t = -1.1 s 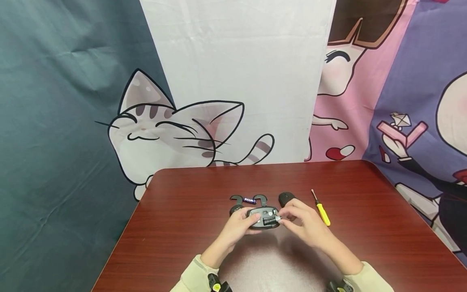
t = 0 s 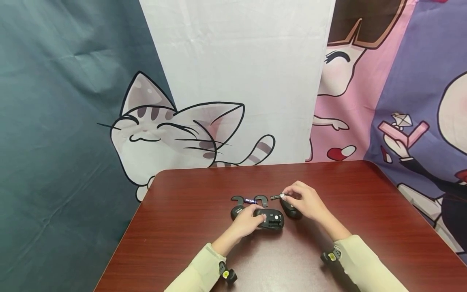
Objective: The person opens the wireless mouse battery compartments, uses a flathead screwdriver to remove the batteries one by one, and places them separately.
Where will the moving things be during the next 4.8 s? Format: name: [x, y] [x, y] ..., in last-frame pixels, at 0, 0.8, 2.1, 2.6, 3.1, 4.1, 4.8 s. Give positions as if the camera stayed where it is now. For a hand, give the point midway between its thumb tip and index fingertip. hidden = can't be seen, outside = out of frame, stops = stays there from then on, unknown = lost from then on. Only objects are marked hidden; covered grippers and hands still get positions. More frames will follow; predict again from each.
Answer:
black wireless mouse: [269, 219] [269, 216] [272, 215] [274, 216] [275, 216] [282, 215] hidden
black wireless mouse: [290, 208] [290, 208] [290, 208] [290, 208] [290, 208] [294, 206] [301, 209]
left hand: [265, 214] [267, 210] [267, 210] [267, 212] [267, 213] [284, 207] [293, 210]
right hand: [283, 197] [280, 196] [279, 198] [280, 199] [283, 197] [298, 204] [300, 208]

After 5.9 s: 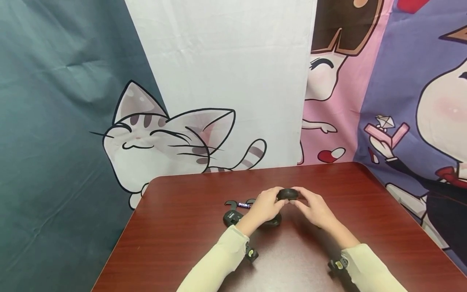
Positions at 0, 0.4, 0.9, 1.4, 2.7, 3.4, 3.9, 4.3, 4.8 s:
black wireless mouse: [287, 195] [284, 196] [280, 203] [278, 212] [279, 221] [275, 225] [276, 228] [276, 229] [273, 232]
black curved battery cover: hidden hidden [280, 192] [277, 198] [278, 206] [274, 209] [275, 210] [275, 210] [276, 207]
left hand: [287, 197] [283, 194] [279, 198] [277, 202] [275, 209] [271, 213] [272, 216] [273, 218] [271, 220]
right hand: [291, 197] [290, 195] [286, 201] [282, 209] [282, 218] [280, 215] stops

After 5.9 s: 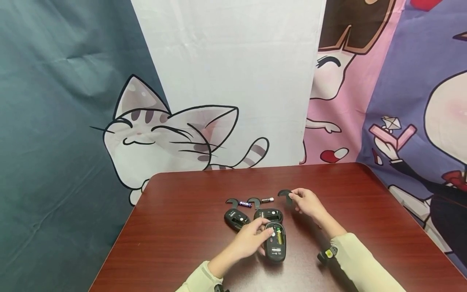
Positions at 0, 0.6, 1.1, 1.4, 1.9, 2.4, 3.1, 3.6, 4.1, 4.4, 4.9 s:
black wireless mouse: [275, 242] [277, 240] [278, 240] [277, 241] [275, 240] [276, 238] [277, 231] [279, 228] [278, 228] [278, 228] [276, 234]
yellow and green battery: [279, 236] [281, 234] [282, 235] [281, 236] [279, 235] [280, 233] [280, 225] [283, 222] [285, 222] [283, 223] [282, 231]
left hand: [274, 230] [275, 228] [276, 229] [276, 230] [273, 228] [274, 228] [274, 221] [277, 216] [278, 213] [276, 214] [276, 223]
right hand: [290, 197] [287, 197] [284, 197] [283, 197] [292, 195] [306, 196] [315, 205] [316, 211] [319, 215] stops

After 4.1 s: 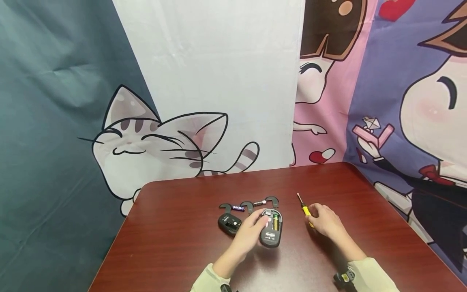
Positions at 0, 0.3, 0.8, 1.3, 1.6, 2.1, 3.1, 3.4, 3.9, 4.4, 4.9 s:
black wireless mouse: [270, 228] [269, 228] [268, 234] [268, 236] [265, 235] [262, 234] [257, 229] [256, 228] [256, 227] [257, 224] [258, 223]
yellow-handled screwdriver: [306, 211] [306, 211] [306, 210] [306, 210] [306, 209] [309, 201] [309, 192] [309, 189] [310, 190] [308, 193] [301, 201]
yellow and green battery: [276, 222] [274, 223] [274, 231] [275, 234] [272, 236] [269, 236] [264, 231] [264, 230] [263, 228] [264, 226] [265, 225]
left hand: [269, 214] [267, 214] [267, 223] [269, 225] [266, 227] [264, 228] [257, 225] [256, 223] [255, 221] [256, 219] [257, 218]
right hand: [309, 214] [309, 215] [307, 215] [307, 217] [309, 216] [313, 206] [312, 191] [312, 188] [315, 188] [315, 191] [305, 199]

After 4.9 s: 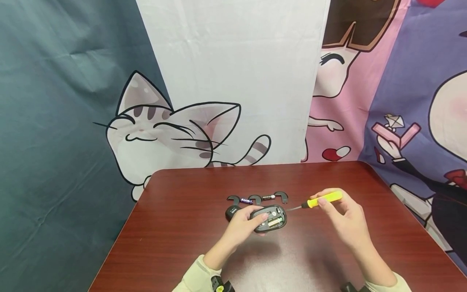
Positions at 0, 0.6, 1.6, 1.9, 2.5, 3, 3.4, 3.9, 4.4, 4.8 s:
black wireless mouse: [268, 219] [268, 220] [268, 218] [268, 218] [271, 221] [271, 225] [272, 229] [272, 231] stops
yellow-handled screwdriver: [316, 202] [299, 211] [305, 206] [305, 204] [312, 199] [322, 199] [320, 205] [322, 209] [333, 211] [334, 215]
yellow and green battery: [275, 221] [276, 221] [275, 220] [276, 221] [279, 223] [278, 229] [280, 231] [280, 233] [282, 235] [284, 234]
left hand: [267, 214] [268, 215] [269, 214] [269, 213] [271, 216] [270, 221] [272, 224] [272, 228] [273, 229] [276, 228]
right hand: [319, 199] [305, 211] [314, 207] [317, 206] [321, 203] [322, 202] [321, 208] [328, 212] [337, 213] [338, 218]

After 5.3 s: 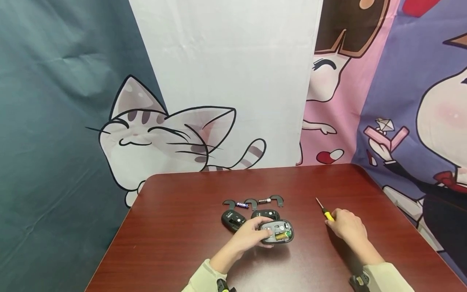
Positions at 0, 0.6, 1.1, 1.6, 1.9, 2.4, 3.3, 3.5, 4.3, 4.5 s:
black wireless mouse: [276, 232] [279, 228] [281, 224] [283, 222] [285, 221] [287, 221] [290, 219] [292, 217] [301, 221] [302, 223]
yellow and green battery: [283, 235] [287, 232] [289, 228] [291, 225] [293, 224] [296, 225] [300, 221] [305, 217] [306, 200] [303, 198]
left hand: [274, 229] [276, 225] [278, 221] [279, 219] [282, 218] [285, 218] [287, 216] [288, 215] [298, 218] [299, 219]
right hand: [331, 222] [322, 213] [316, 212] [309, 217] [305, 220] [302, 224] [307, 222] [312, 217] [312, 202] [309, 199]

